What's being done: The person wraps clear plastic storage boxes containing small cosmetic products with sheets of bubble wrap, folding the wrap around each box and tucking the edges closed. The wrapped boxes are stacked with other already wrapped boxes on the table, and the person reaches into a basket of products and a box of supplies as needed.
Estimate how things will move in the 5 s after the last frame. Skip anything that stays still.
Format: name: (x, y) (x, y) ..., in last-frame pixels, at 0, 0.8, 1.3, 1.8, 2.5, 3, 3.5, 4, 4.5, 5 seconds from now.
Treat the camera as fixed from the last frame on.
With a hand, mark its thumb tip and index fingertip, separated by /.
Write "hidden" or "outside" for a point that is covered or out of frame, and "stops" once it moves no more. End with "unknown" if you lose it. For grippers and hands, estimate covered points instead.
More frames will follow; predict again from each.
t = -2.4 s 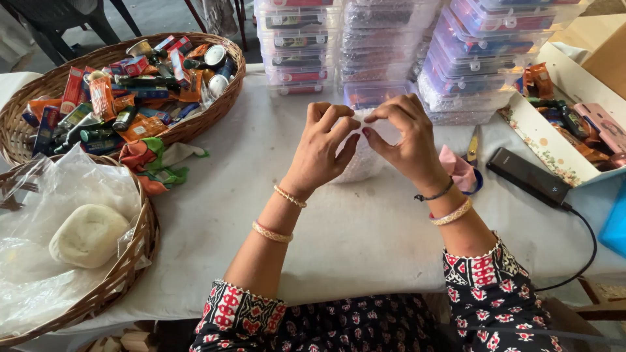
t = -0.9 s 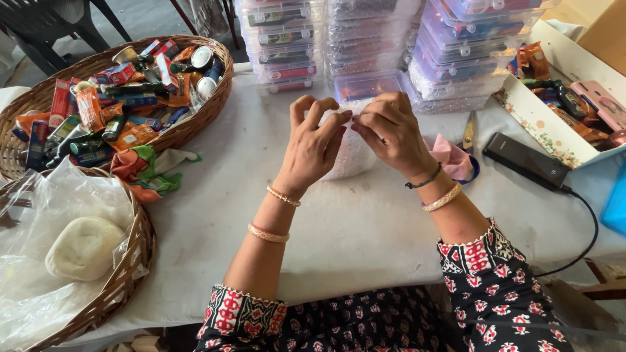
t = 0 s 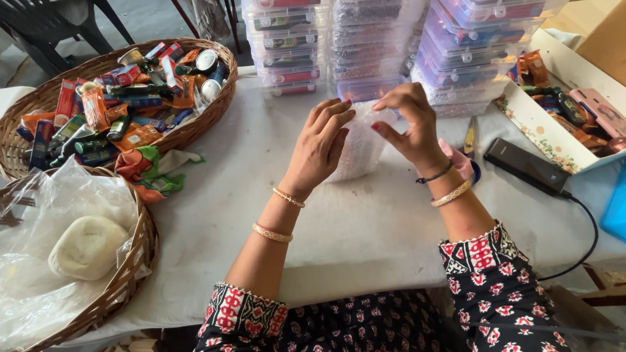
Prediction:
bubble-wrapped plastic box: (359, 143) (362, 142) (361, 143) (361, 143) (364, 141) (357, 143) (356, 138) (359, 136) (358, 135) (357, 130)
left hand: (346, 129)/(353, 114) (346, 132)/(357, 122) (347, 137)/(360, 123) (346, 136)/(359, 123) (346, 134)/(357, 122) (344, 132)/(355, 120) (343, 130)/(351, 116) (354, 142)/(353, 117) (352, 142)/(353, 115) (347, 137)/(348, 111)
right hand: (368, 123)/(377, 108) (378, 106)/(368, 96) (370, 111)/(370, 112) (365, 108)/(366, 110) (387, 104)/(373, 99) (359, 123)/(364, 111) (359, 140)/(364, 92) (362, 152)/(364, 91) (360, 153)/(364, 88) (356, 146)/(362, 94)

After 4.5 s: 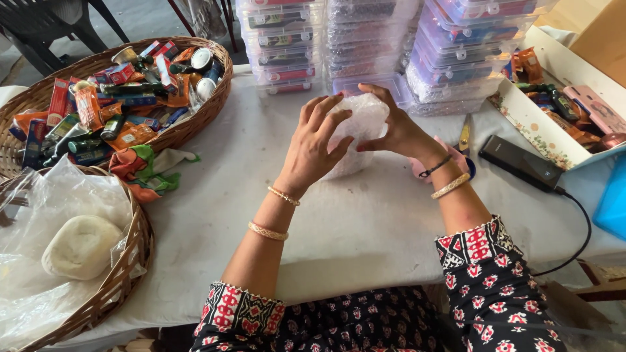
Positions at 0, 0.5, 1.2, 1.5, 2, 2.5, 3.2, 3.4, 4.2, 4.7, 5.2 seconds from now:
strip of clear tape: hidden hidden hidden outside outside outside outside outside (358, 96) (356, 101) (354, 105)
right hand: (357, 151)/(362, 86) (354, 144)/(360, 92) outside outside outside outside outside outside (354, 105)/(363, 87) (356, 108)/(363, 92) (355, 114)/(362, 98)

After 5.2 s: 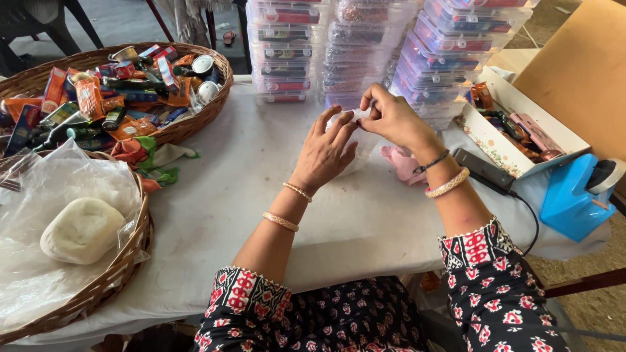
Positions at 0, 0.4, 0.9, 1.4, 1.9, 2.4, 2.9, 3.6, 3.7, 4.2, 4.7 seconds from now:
bubble-wrapped plastic box: (357, 143) (357, 141) (354, 139) (351, 139) (349, 133) (347, 119) (349, 119) (336, 132) stops
left hand: (352, 145)/(354, 122) (351, 142)/(354, 121) (348, 142)/(361, 114) (348, 135)/(355, 113) (349, 134)/(342, 97) (337, 145)/(327, 113) (335, 122)/(305, 87) (317, 118)/(311, 116) (312, 116)/(309, 119) stops
right hand: (361, 122)/(366, 109) (361, 123)/(365, 113) (368, 130)/(362, 114) (355, 122)/(358, 108) (353, 114)/(356, 102) (397, 97)/(382, 99) (385, 111)/(367, 105) (373, 113)/(365, 110) (372, 113)/(365, 109) (372, 112)/(367, 108) (371, 114)/(360, 112)

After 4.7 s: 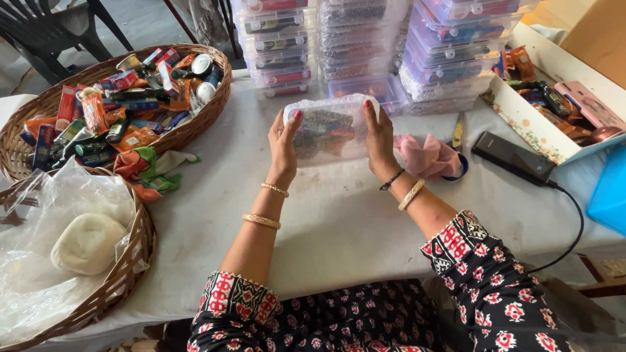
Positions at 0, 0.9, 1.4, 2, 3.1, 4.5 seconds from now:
bubble-wrapped plastic box: (331, 130) (334, 124) (334, 125) (330, 131) (332, 136) (346, 84)
left hand: (297, 114)/(303, 112) (291, 115)/(301, 119) (292, 117)/(301, 118) (297, 119)/(296, 108) (295, 115)/(301, 125) (289, 106)/(299, 103)
right hand: (368, 102)/(360, 99) (370, 100)/(367, 96) (367, 101)/(365, 96) (374, 101)/(363, 100) (364, 110)/(352, 116) (354, 127)/(352, 133)

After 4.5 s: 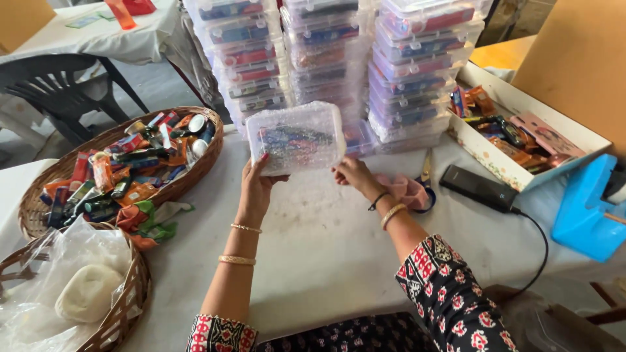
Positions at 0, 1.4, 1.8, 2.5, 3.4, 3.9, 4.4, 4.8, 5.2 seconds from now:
bubble-wrapped plastic box: (295, 139) (264, 144) (273, 151) (284, 140) (284, 140) (294, 143) (335, 71) outside outside
clear lilac-lidded plastic box: (360, 139) (360, 139) (360, 139) (345, 131) (344, 194) stops
left hand: (264, 155)/(274, 150) (236, 154)/(239, 153) (252, 157)/(238, 165) (337, 153)/(334, 133) (282, 174)/(272, 141) (287, 169)/(276, 144) (308, 118)/(291, 76) outside outside
right hand: (335, 164)/(334, 170) (327, 180)/(330, 176) (326, 178)/(330, 175) (363, 134)/(370, 126) (413, 161)/(422, 158) (600, 254)/(602, 260) (531, 240)/(533, 230) (538, 242)/(532, 236) (545, 247)/(533, 242)

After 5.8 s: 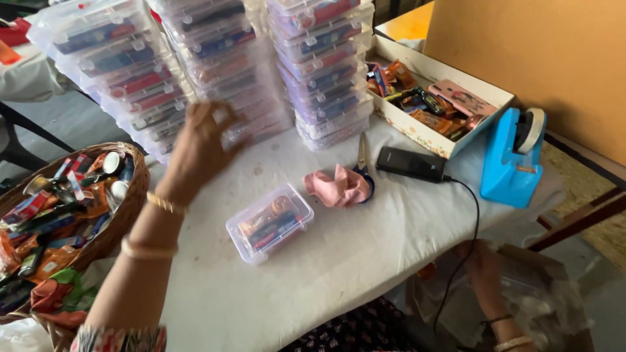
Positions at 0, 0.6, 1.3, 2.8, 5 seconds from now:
clear lilac-lidded plastic box: (270, 224) (273, 216) (254, 202) (230, 193) (223, 188)
left hand: (251, 143)/(245, 120) (269, 249)/(259, 210) (252, 240)/(237, 207) (220, 325)/(197, 295) unknown
right hand: (469, 250)/(465, 254) (416, 312)/(412, 312) (468, 224)/(432, 206) (224, 260)/(202, 235) (496, 274)/(492, 256)

